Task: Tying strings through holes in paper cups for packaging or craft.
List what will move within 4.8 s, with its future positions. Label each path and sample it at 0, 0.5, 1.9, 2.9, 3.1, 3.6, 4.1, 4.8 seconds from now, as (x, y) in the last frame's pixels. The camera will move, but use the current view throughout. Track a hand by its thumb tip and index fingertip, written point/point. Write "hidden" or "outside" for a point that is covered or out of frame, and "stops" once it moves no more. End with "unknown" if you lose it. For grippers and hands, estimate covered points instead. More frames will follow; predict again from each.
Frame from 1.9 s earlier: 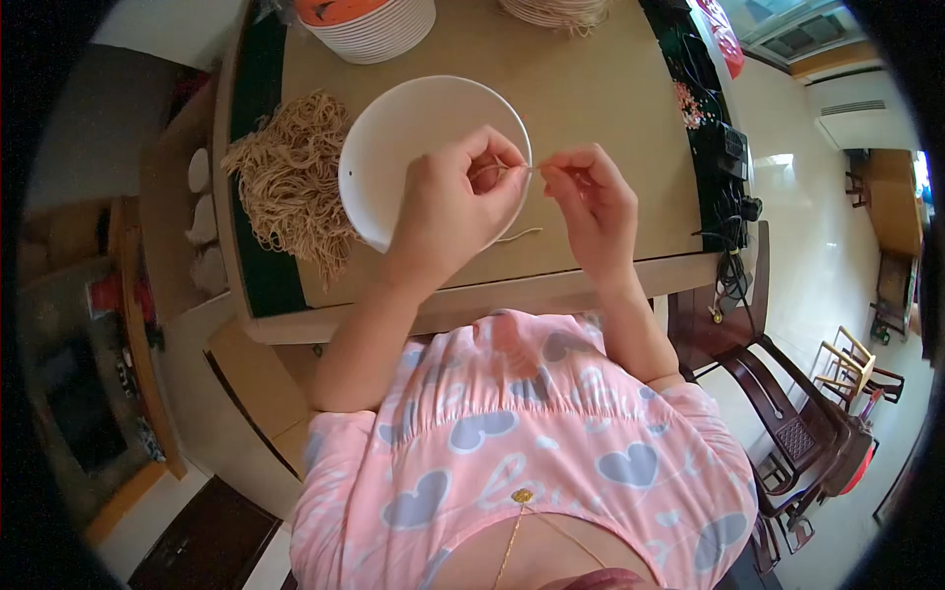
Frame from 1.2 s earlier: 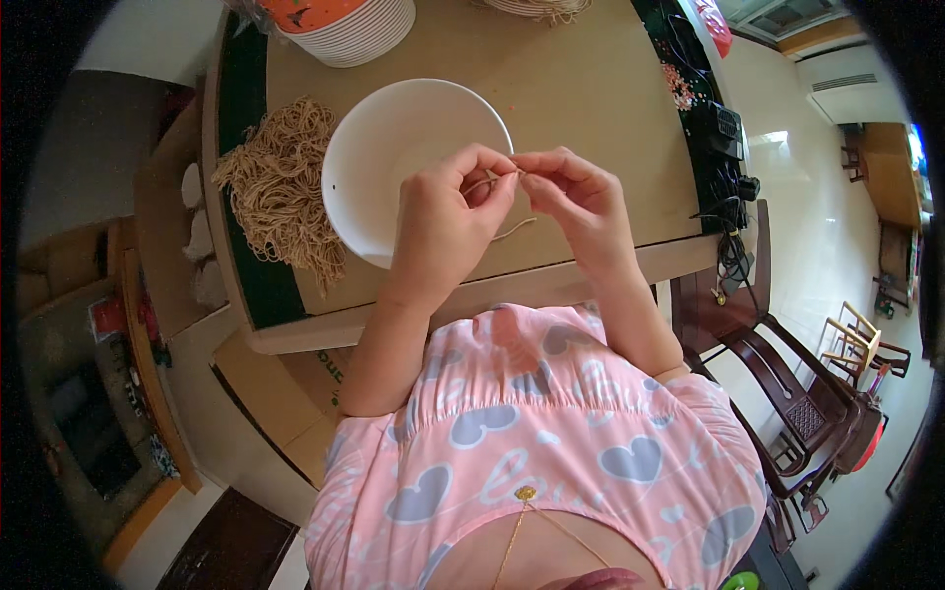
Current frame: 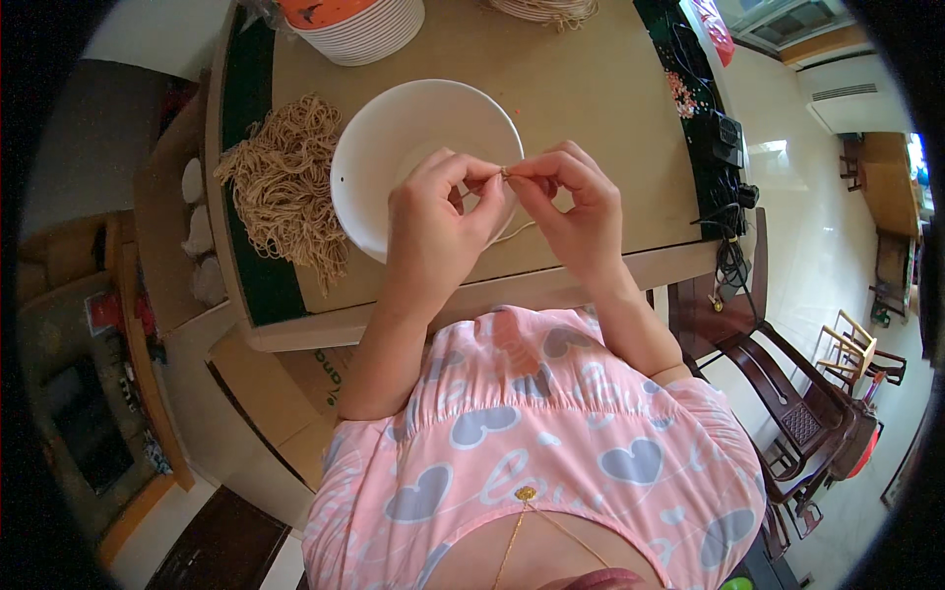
piece of tan twine: (503, 173) (491, 181) (498, 181) (481, 182) (489, 183) (483, 183) stops
left hand: (493, 181)/(493, 176) (471, 184)/(470, 181) (494, 196)/(493, 162) (474, 194)/(465, 184) (471, 192)/(463, 185) (468, 189)/(463, 178) (457, 176)/(451, 179) (457, 178)/(448, 181)
right hand: (519, 184)/(516, 169) (510, 192)/(508, 161) (514, 184)/(517, 172) (501, 192)/(507, 181) (502, 193)/(505, 181) (501, 187)/(505, 178) (502, 188)/(503, 180) (508, 184)/(507, 180)

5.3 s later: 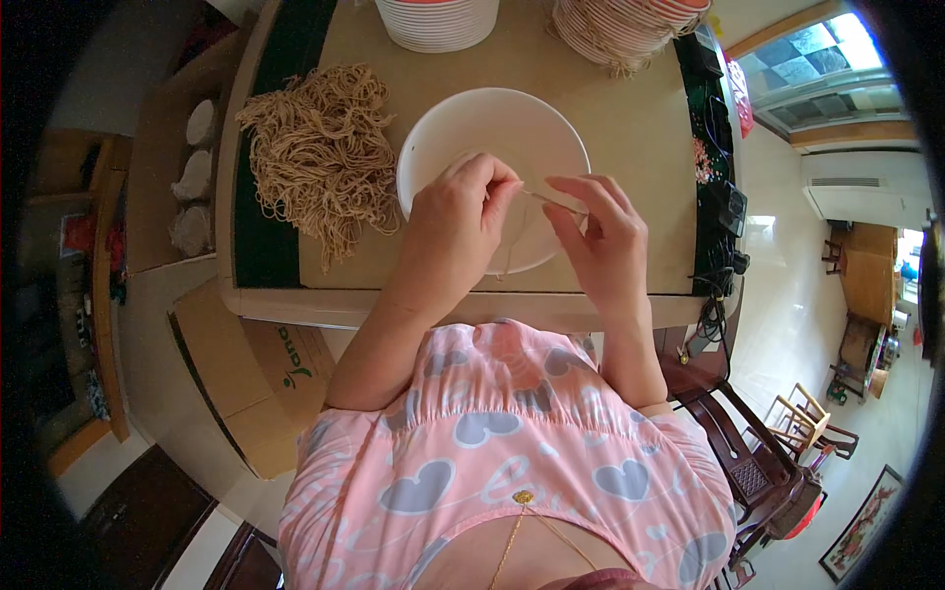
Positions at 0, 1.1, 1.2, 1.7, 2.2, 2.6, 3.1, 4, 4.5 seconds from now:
white and orange paper cup: (493, 170) (486, 173) (483, 172) (474, 176) (469, 175) (478, 155) (564, 139) (573, 139) (574, 139)
piece of tan twine: (537, 198) (589, 226) (587, 226) (617, 254) (626, 265) (544, 143) (511, 138) (545, 213) (543, 206)
left hand: (513, 185)/(502, 186) (589, 309)/(586, 302) (588, 316)/(586, 309) (600, 307)/(596, 299) (621, 357)/(613, 345) (509, 232)/(521, 162) (484, 218)/(517, 190) (544, 269)/(560, 257) (560, 277)/(569, 257)
right hand: (552, 208)/(554, 197) (591, 212)/(584, 203) (585, 218)/(577, 204) (576, 235)/(577, 210) (574, 202)/(585, 194) (568, 134)/(564, 98) (566, 43)/(546, 15) (667, 247)/(663, 226) (565, 286)/(577, 218)

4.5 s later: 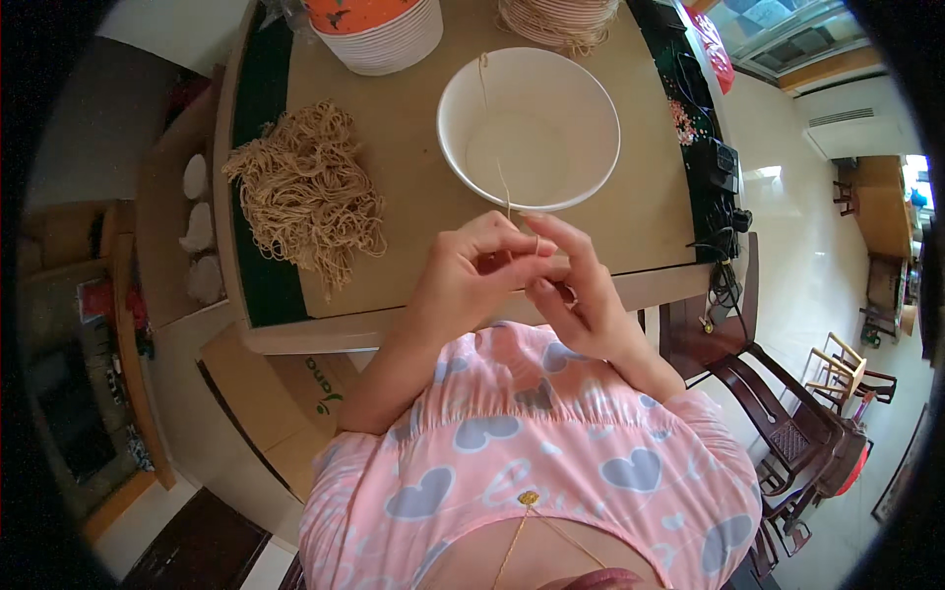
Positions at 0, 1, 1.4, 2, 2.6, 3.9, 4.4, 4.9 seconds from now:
white and orange paper cup: (527, 130) (527, 130) (527, 130) (527, 130) (494, 105) (497, 131) (492, 146) (493, 157)
piece of tan twine: (508, 204) (499, 203) (500, 198) (496, 196) (549, 193) (565, 184) (575, 224) (551, 190)
left hand: (539, 270)/(546, 248) (514, 224)/(508, 260) (527, 239)/(515, 264) (537, 248)/(526, 246) (526, 170)/(527, 158) (560, 187)/(569, 172) (561, 184)/(556, 177) (547, 172)/(549, 172)
right hand: (543, 279)/(538, 210) (540, 253)/(544, 244) (537, 254)/(540, 247) (552, 254)/(554, 249) (571, 181)/(579, 174) (572, 188)/(585, 179) (585, 203)/(592, 186) (568, 200)/(575, 168)

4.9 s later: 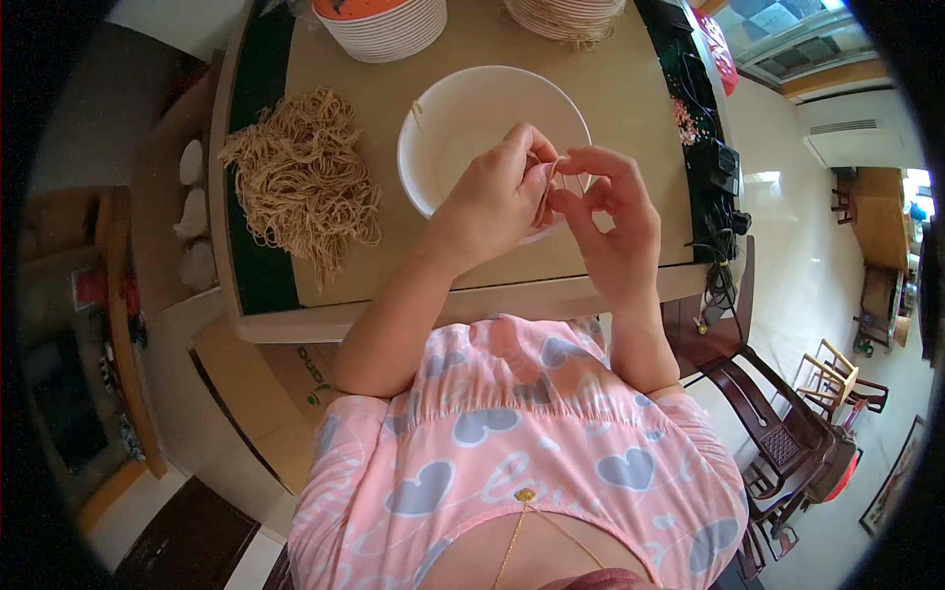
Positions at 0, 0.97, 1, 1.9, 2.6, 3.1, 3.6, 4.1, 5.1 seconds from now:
white and orange paper cup: (492, 147) (488, 151) (489, 152) (500, 156) (520, 176) stops
piece of tan twine: (549, 183) (563, 166) (564, 166) (590, 196) (595, 195) (588, 213) (602, 207) (591, 217) (584, 219)
left hand: (546, 165)/(548, 165) (548, 147)/(546, 136) (549, 146)/(545, 133) (576, 190)/(570, 210) (596, 178)/(589, 208) (601, 189)/(591, 213) (607, 190)/(591, 205) (596, 203)/(583, 217) (601, 209)/(588, 221)
right hand: (566, 193)/(575, 162) (575, 175)/(581, 167) (577, 179)/(582, 170) (598, 203)/(605, 195) (597, 218)/(603, 205) (595, 228)/(602, 215) (591, 226)/(602, 217) (585, 231)/(608, 217) (594, 231)/(601, 222)

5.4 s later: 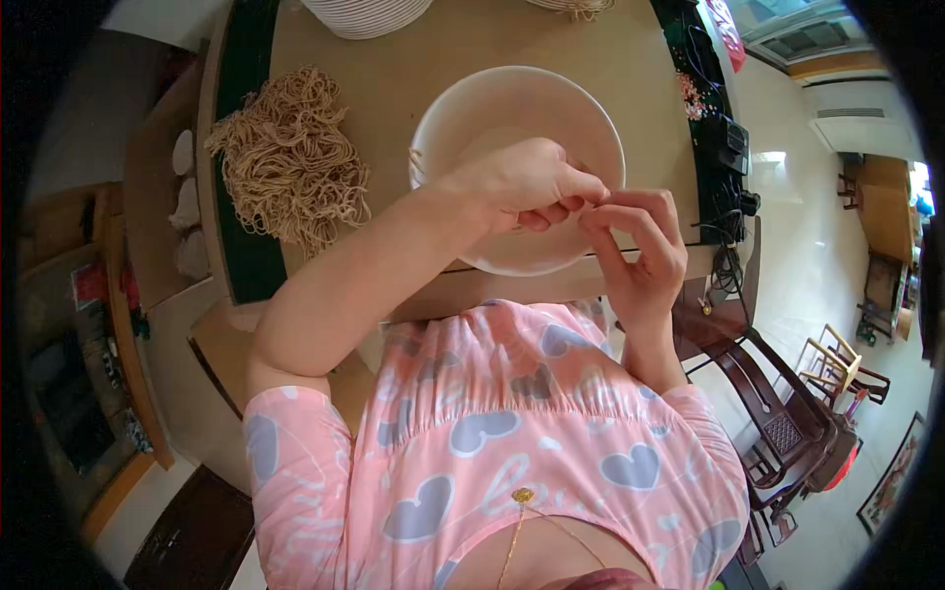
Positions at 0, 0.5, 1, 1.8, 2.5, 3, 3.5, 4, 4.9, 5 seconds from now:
white and orange paper cup: (517, 159) (510, 156) (508, 157) (494, 159) stops
piece of tan twine: (594, 205) (617, 177) (588, 180) (562, 196) (559, 196) (590, 189) (594, 190) (586, 198) (592, 191) (592, 191)
left hand: (605, 192)/(595, 207) (610, 182)/(605, 181) (607, 193)/(605, 188) (576, 198)/(574, 192) (576, 191)/(570, 186) (578, 195)/(575, 190) stops
right hand: (593, 220)/(598, 213) (628, 186)/(632, 180) (622, 189)/(627, 179) (593, 200)/(591, 181) (593, 200)/(591, 183) (597, 199)/(603, 187) stops

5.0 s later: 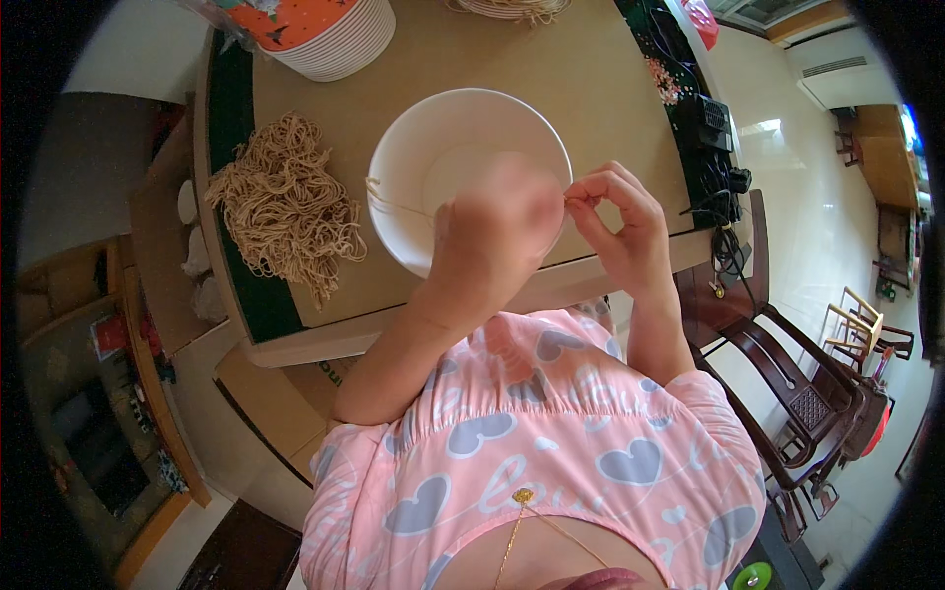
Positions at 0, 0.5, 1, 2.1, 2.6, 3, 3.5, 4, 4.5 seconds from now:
piece of tan twine: (564, 199) (566, 198) (568, 202) (562, 210) (567, 211) (572, 207) (562, 208) (562, 193) (532, 198)
left hand: (547, 208)/(550, 203) (549, 210)/(550, 204) (547, 209)/(544, 202) (557, 211)/(553, 217) (553, 195)/(546, 223) (557, 190)/(570, 227) (563, 186)/(569, 208) (557, 179)/(557, 187) (555, 204)/(551, 199)
right hand: (573, 205)/(573, 196) (575, 199)/(577, 192) (570, 211)/(580, 180) (557, 247)/(565, 236) (554, 245)/(556, 237) (551, 244)/(562, 231) (560, 233)/(567, 224) (573, 211)/(581, 204) (570, 193)/(574, 182)

